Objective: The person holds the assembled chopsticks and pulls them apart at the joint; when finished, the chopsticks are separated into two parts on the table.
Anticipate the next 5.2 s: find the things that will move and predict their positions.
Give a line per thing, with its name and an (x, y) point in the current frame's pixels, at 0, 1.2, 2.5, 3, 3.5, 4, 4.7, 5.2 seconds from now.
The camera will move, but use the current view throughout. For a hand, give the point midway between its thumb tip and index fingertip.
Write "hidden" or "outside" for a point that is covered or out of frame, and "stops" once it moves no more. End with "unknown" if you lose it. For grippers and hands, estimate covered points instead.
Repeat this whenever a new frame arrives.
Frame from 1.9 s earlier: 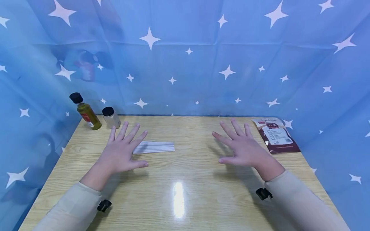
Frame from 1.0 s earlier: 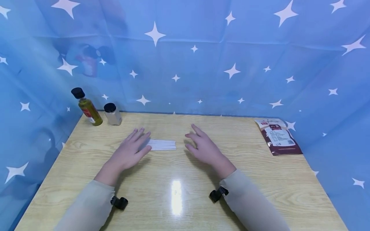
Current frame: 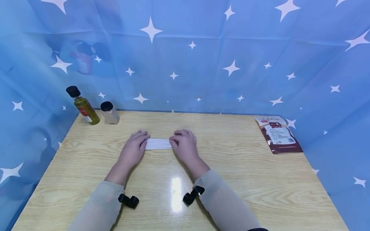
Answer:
white chopstick handle half: (146, 139) (147, 138) (148, 137) (150, 137) (157, 138) (169, 139) (186, 138) (195, 137)
white chopstick tip half: (164, 139) (164, 139) (166, 137) (168, 136) (175, 138) (188, 138) (205, 138) (213, 138)
left hand: (151, 139) (149, 136) (149, 137) (152, 137) (159, 138) (171, 138) (187, 138) (197, 138)
right hand: (174, 140) (175, 138) (178, 137) (180, 136) (187, 138) (199, 139) (215, 139) (224, 139)

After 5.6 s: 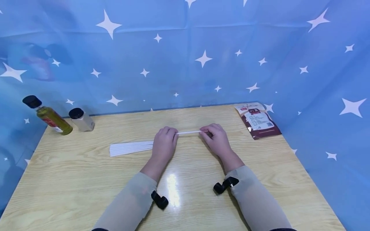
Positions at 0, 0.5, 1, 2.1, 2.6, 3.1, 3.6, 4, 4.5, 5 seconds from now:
white chopstick tip half: (197, 132) (194, 131) (194, 133) (195, 134) (196, 134) (204, 128) (200, 130) (201, 129) stops

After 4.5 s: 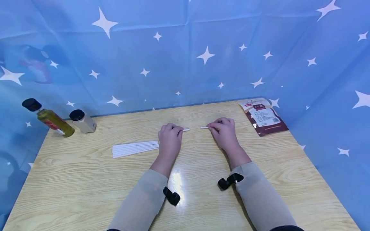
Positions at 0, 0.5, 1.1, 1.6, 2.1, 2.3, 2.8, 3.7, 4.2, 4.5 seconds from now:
left hand: (187, 131) (187, 130) (188, 129) (188, 129) (188, 123) (188, 123) (188, 127) (165, 133) (147, 136) (129, 139)
right hand: (213, 127) (213, 126) (213, 126) (214, 126) (213, 122) (212, 123) (207, 123) (179, 130) (166, 135) (159, 139)

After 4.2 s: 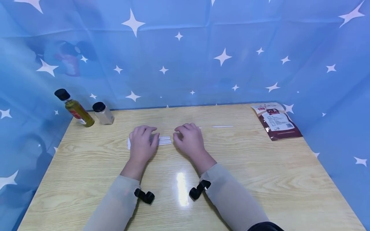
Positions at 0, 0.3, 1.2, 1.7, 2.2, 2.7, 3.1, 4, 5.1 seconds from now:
white chopstick handle half: hidden (145, 137) (144, 138) (144, 138) (145, 136) (145, 136) (146, 136) (149, 137) (154, 137)
left hand: (161, 131) (145, 133) (147, 138) (147, 138) (147, 136) (147, 135) (149, 135) (151, 136) (158, 137)
right hand: (179, 132) (173, 135) (170, 138) (171, 138) (172, 136) (172, 135) (172, 135) (169, 137) (176, 138)

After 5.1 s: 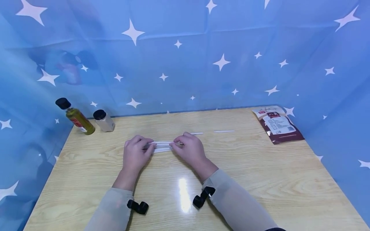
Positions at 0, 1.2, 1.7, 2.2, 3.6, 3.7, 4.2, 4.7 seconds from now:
white chopstick handle half: (154, 142) (173, 142) (184, 141) (192, 143) (205, 145) (205, 145) (204, 145) (202, 142)
white chopstick tip half: (169, 142) (188, 141) (201, 141) (208, 141) (215, 145) (215, 145) (215, 144) (217, 141)
left hand: (158, 143) (176, 143) (187, 143) (195, 143) (207, 146) (207, 145) (206, 145) (204, 142)
right hand: (177, 143) (195, 142) (206, 142) (214, 142) (222, 146) (222, 146) (222, 146) (224, 142)

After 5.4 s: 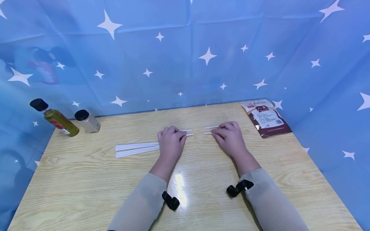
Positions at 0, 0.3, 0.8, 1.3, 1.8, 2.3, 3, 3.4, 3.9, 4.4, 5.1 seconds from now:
left hand: (191, 135) (191, 134) (191, 133) (191, 133) (191, 133) (191, 133) (190, 135) (185, 138) (173, 141) (158, 143) (132, 147)
right hand: (217, 132) (217, 131) (217, 131) (217, 130) (218, 129) (217, 129) (214, 129) (203, 135) (188, 138) (176, 141) (159, 144)

